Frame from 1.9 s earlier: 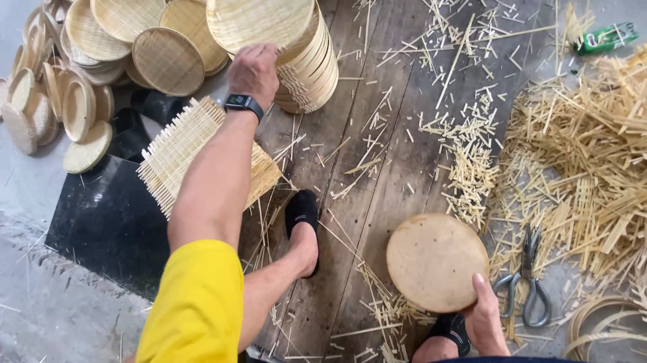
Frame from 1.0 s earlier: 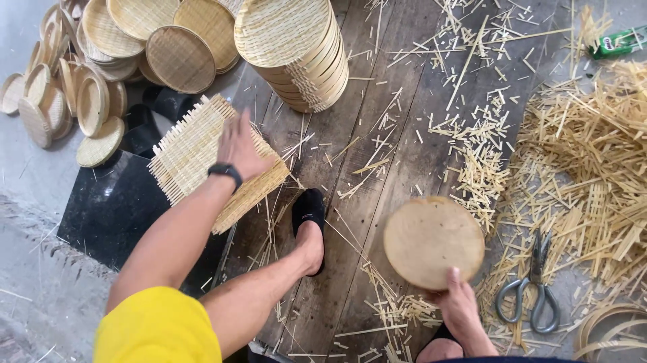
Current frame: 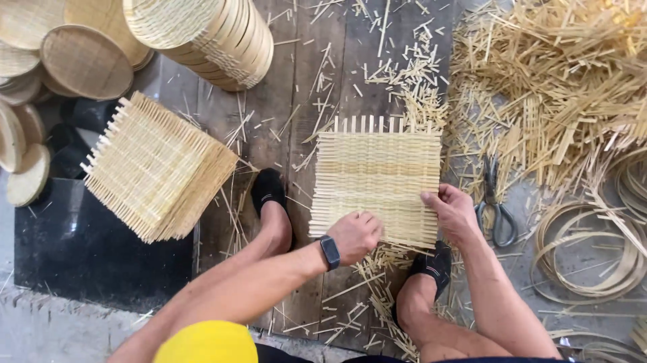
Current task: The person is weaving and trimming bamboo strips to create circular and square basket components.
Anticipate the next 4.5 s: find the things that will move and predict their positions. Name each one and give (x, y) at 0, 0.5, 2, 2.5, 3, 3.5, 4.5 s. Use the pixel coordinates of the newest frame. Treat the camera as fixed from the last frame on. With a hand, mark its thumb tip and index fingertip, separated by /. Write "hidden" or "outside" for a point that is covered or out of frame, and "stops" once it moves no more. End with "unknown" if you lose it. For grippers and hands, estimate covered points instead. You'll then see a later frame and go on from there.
thin bamboo hoop: hidden hidden (412, 281) (397, 151) (384, 163) (381, 181) (388, 188)
left hand: (371, 231)/(371, 230) (343, 174)/(340, 170) (367, 158)/(369, 214) (308, 144)/(333, 148) (321, 135)/(331, 148) (337, 172)/(332, 170) (341, 178)/(336, 181)
right hand: (431, 187)/(425, 187) (431, 193)/(438, 185) (386, 213)/(389, 206) (485, 153)/(448, 163) (458, 158)/(446, 155) (430, 177)/(437, 168) (438, 185)/(436, 187)

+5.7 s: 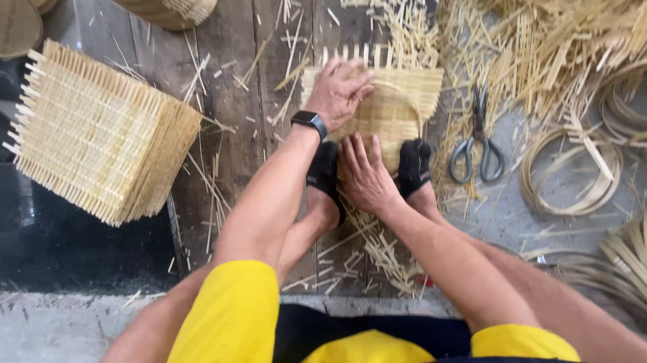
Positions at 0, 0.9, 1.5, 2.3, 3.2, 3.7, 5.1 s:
round wooden mold with handle: hidden hidden (377, 118) (372, 121) (378, 143) (378, 150) (378, 139)
woven bamboo mat: (376, 121) (370, 138) (393, 138) (390, 123) (392, 146) (395, 158) (401, 140)
thin bamboo hoop: (374, 129) (367, 145) hidden hidden hidden hidden hidden
large metal scissors: (477, 139) (477, 139) (477, 139) (495, 129) (427, 140) (424, 139) (432, 134)
left hand: (372, 90)/(373, 75) (362, 85)/(355, 97) (356, 157)/(376, 149) (380, 139)/(388, 99) (401, 155)/(382, 112) (390, 174)/(400, 123) (392, 172)/(390, 109)
right hand: (334, 185)/(336, 146) (383, 87)/(381, 97) (492, 167)/(496, 161) (470, 149)/(472, 153) (432, 158)/(458, 144) (439, 154)/(453, 141) (441, 149)/(452, 141)

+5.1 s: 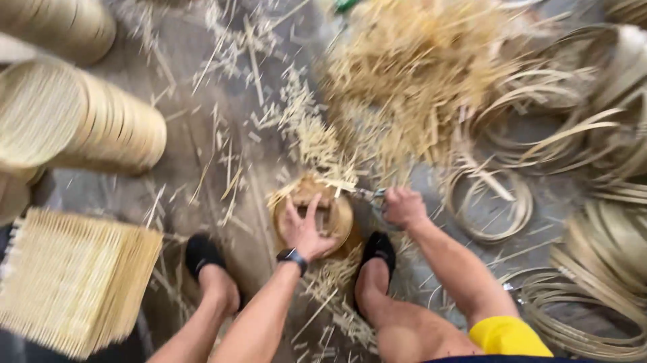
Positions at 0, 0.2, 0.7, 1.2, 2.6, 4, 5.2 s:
round wooden mold with handle: (314, 217) (312, 220) (312, 223) (310, 224) (300, 223) (316, 232) (324, 236)
woven bamboo mat: (314, 217) (313, 220) (311, 223) (309, 224) (300, 223) (316, 232) (324, 237)
large metal scissors: (374, 197) (357, 197) (355, 196) (350, 194) (356, 202) (398, 186) (398, 186)
left hand: (336, 241)/(317, 191) (323, 245)/(324, 204) (313, 248)/(328, 209) (335, 238)/(314, 203) (321, 238)/(304, 200) (305, 192)/(299, 187) (289, 228)/(287, 229)
right hand: (383, 207)/(390, 198) (364, 210)/(377, 192) (364, 210)/(379, 188) (364, 204)/(375, 187) (372, 206)/(381, 200) (374, 214)/(383, 199) (360, 229)/(364, 225)

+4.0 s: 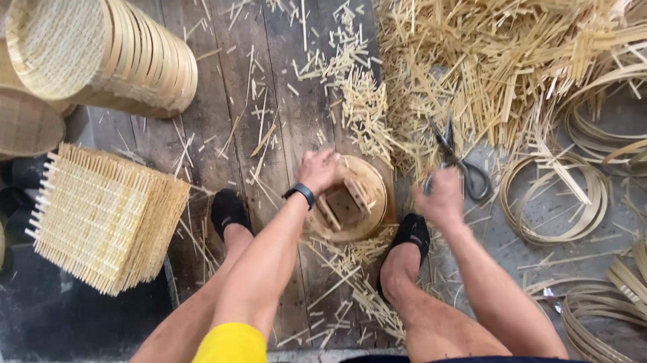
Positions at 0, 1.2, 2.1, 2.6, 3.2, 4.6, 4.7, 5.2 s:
round wooden mold with handle: (345, 199) (353, 203) (347, 196) (358, 187) (432, 176) (422, 186) (419, 188) (371, 165)
woven bamboo mat: (345, 199) (353, 205) (346, 199) (349, 180) (320, 185) outside outside (17, 56)
left hand: (340, 155)/(334, 147) (316, 189)/(313, 190) (324, 225)/(331, 223) (324, 201)/(326, 185) (276, 164)/(281, 177) (66, 91)/(68, 74) (69, 93)/(72, 81) (327, 171)/(328, 165)
right hand: (412, 190)/(425, 175) (394, 204)/(398, 200) (380, 216)/(385, 214) (357, 202)/(386, 176) (457, 187)/(429, 170) (446, 190)/(442, 170) (442, 193)/(438, 170) (409, 162)/(382, 159)

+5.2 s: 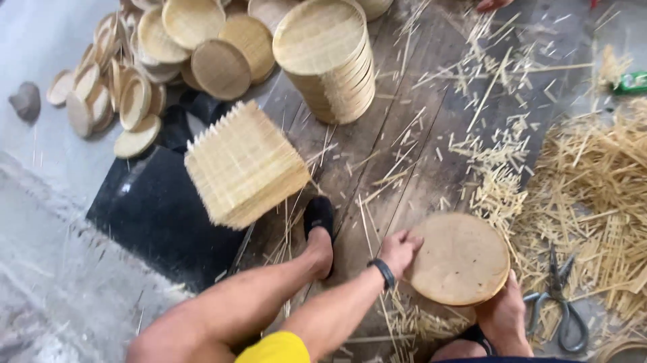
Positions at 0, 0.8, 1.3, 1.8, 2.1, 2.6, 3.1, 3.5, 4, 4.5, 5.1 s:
round wooden mold with handle: (458, 258) (434, 247) (435, 243) hidden hidden hidden hidden hidden hidden hidden hidden
woven bamboo mat: (239, 161) (229, 165) (229, 155) (444, 252) (452, 249) (459, 255) (489, 283) stops
thin bamboo hoop: hidden hidden hidden hidden hidden hidden outside outside (611, 353) (548, 356) (489, 338)
left hand: (421, 239)/(421, 236) (238, 205)/(229, 181) (226, 171)/(224, 172) (397, 283)/(406, 276) (404, 240)/(391, 214) (399, 236)/(387, 219) (405, 220)/(391, 201) outside (510, 236)/(523, 252) (552, 291)/(555, 310) (520, 231)/(513, 289)
right hand: (510, 274)/(479, 258) (473, 283)/(467, 282) (477, 292)/(472, 291) (514, 280)/(488, 271) (473, 273)/(480, 272) outside outside outside outside (611, 319)/(629, 307) (532, 300)/(532, 294)

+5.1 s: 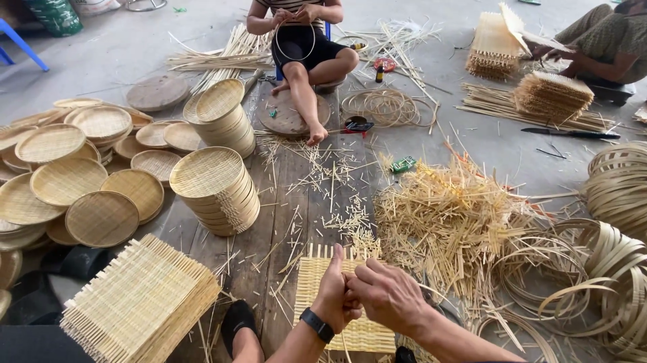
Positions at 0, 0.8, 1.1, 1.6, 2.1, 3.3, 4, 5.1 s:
woven bamboo mat: (342, 300) (342, 300) (342, 300) (342, 300) (342, 300) (342, 300) (322, 265) (317, 272)
thin bamboo hoop: (349, 328) (344, 250) (334, 263) (318, 301) (317, 305) (316, 307) (322, 306) (311, 311)
left hand: (335, 247)/(345, 283) (289, 230)/(293, 242) (280, 244)/(286, 255) (278, 297)/(276, 294) (279, 307)/(276, 303) (298, 282)/(294, 273) (316, 274)/(316, 275) (278, 287)/(273, 292)
right hand: (357, 284)/(356, 281) (403, 234)/(380, 239) (383, 249)/(368, 257) (354, 298)/(358, 291) (353, 302)/(357, 296) (350, 302)/(353, 296) (327, 285)/(324, 273) (288, 267)/(301, 276)

